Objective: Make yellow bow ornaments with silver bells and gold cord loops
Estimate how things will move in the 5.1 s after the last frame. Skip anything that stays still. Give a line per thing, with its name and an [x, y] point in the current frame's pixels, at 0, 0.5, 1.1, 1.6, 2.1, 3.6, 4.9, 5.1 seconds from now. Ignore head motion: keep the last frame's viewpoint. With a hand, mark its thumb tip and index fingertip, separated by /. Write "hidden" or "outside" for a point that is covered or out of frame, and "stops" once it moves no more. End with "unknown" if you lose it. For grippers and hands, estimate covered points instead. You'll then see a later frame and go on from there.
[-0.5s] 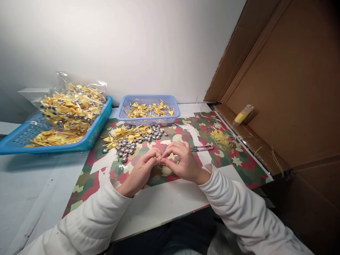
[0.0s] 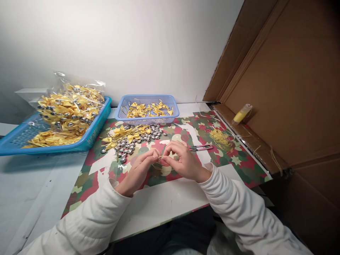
pink thread snips: [201, 147] [201, 147] [201, 147] [201, 147] [201, 147] [201, 147] [171, 146] [166, 151]
long yellow thread with needle: [160, 157] [161, 158] [161, 158] [161, 158] [159, 157] [168, 163] [159, 165] [158, 163]
left hand: [157, 155]/[153, 163] [154, 152]/[151, 161] [160, 156]/[156, 166] [157, 155]/[153, 164] [151, 153]/[148, 162] [168, 161]/[164, 172] [156, 151]/[153, 164] [157, 151]/[154, 164]
right hand: [162, 156]/[166, 160] [164, 161]/[168, 163] [163, 158]/[164, 164] [166, 160]/[167, 168] [168, 160]/[170, 166] [170, 160]/[171, 165] [172, 146]/[174, 150] [170, 148]/[165, 161]

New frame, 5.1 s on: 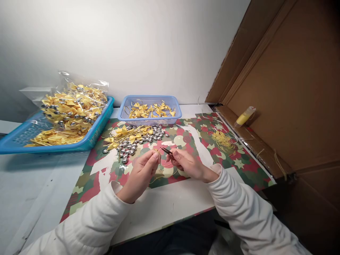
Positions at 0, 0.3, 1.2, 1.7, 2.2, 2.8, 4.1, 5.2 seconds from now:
pink thread snips: [169, 152] [167, 153] [168, 153] [182, 143] [192, 148] stops
long yellow thread with needle: [160, 164] [161, 163] [162, 163] [159, 170] [167, 195] hidden [220, 128] [241, 154]
left hand: [160, 153]/[156, 166] [162, 154]/[157, 168] [163, 155]/[157, 168] [153, 149]/[149, 163] [159, 218]/[156, 238] [180, 235]/[193, 232] [155, 154]/[153, 149] [158, 153]/[160, 150]
right hand: [173, 149]/[168, 162] [170, 152]/[169, 165] [169, 152]/[172, 165] [183, 144]/[185, 145] [147, 179]/[140, 202] [152, 153]/[152, 151] [317, 95]/[321, 95] outside/[334, 99]

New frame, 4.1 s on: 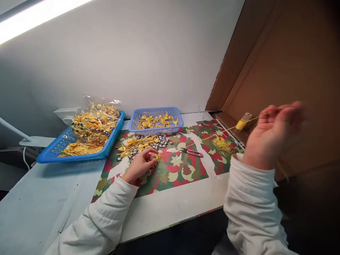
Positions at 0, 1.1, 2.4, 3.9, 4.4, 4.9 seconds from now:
yellow ribbon bow: [158, 157] [165, 160] [164, 157] [162, 157] [168, 159] [168, 155]
long yellow thread with needle: [215, 135] [231, 156] [166, 152] [181, 156] [171, 157] [172, 156]
left hand: [161, 160]/[159, 156] [164, 159]/[165, 156] [166, 153]/[162, 147] [162, 157]/[158, 160] [169, 160]/[167, 160] [167, 157]/[164, 158]
right hand: [284, 106]/[287, 107] [285, 114]/[280, 114] [167, 155]/[169, 157] [186, 140]/[184, 148] [169, 153]/[173, 161] [172, 150]/[172, 158]

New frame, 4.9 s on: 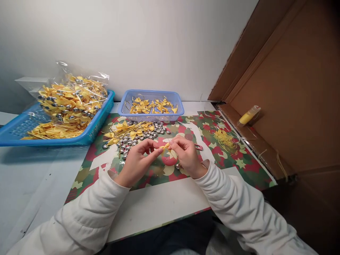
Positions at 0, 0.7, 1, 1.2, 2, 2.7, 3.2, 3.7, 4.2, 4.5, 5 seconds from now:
yellow ribbon bow: [165, 147] [164, 148] [164, 148] [164, 149] [164, 151] [161, 153] [161, 149] [166, 153] [160, 148] stops
silver bell: [177, 166] [177, 166] [177, 166] [177, 166] [177, 166] [177, 166] [177, 166] [172, 159] [166, 151] [163, 147] [162, 150]
long yellow thread with needle: [170, 147] [169, 147] [170, 147] [170, 147] hidden hidden [185, 136] [246, 122] hidden hidden hidden
left hand: [164, 149]/[159, 149] [165, 151]/[160, 154] [164, 151]/[159, 155] [164, 151]/[159, 155] [162, 155]/[160, 157] [161, 154]/[160, 159] [158, 151]/[157, 157] [164, 155]/[160, 160] [163, 150]/[162, 152] stops
right hand: [170, 141]/[169, 150] [167, 151]/[172, 163] [167, 151]/[172, 163] [167, 151]/[173, 163] [165, 152]/[170, 160] [163, 148]/[162, 152] [223, 112]/[219, 117] outside [162, 152]/[166, 152] [163, 148]/[164, 158] [162, 147]/[163, 159]

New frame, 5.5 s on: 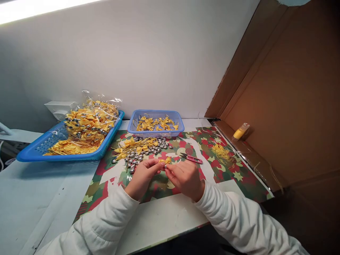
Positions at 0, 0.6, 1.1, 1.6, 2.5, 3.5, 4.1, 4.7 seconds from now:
yellow ribbon bow: [165, 161] [170, 173] [172, 192] [172, 198] [167, 175] [168, 176] [167, 188] [167, 188]
long yellow thread with needle: hidden [198, 141] [181, 149] [178, 147] [189, 154] [188, 155] [177, 166] [169, 152]
left hand: [167, 163]/[166, 166] [164, 178]/[166, 183] [164, 196]/[168, 200] [169, 204]/[172, 205] [166, 170]/[162, 169] [168, 179]/[165, 171] [161, 190]/[164, 196] [169, 194]/[170, 197]
right hand: [166, 168]/[166, 172] [214, 106]/[213, 105] [183, 101]/[182, 105] [176, 100]/[176, 101] [168, 170]/[174, 180] [167, 175]/[181, 180] [177, 148]/[189, 151] [164, 119]/[167, 120]

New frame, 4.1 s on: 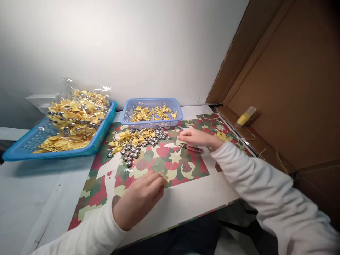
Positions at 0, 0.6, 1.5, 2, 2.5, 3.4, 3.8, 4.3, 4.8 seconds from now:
long yellow thread with needle: [175, 157] [166, 143] [168, 141] stops
short gold cord: hidden hidden [115, 125] [97, 120] [147, 165] [158, 158] [163, 153] [165, 162] [164, 165]
left hand: [159, 182]/[163, 189] [169, 186]/[170, 188] [118, 128]/[118, 128] [117, 126]/[115, 129] [140, 147]/[157, 156] [157, 161]/[154, 164] [162, 158]/[157, 162] [165, 165]/[162, 167] [162, 164]/[162, 164]
right hand: [175, 139]/[189, 141] [160, 107]/[163, 108] unknown

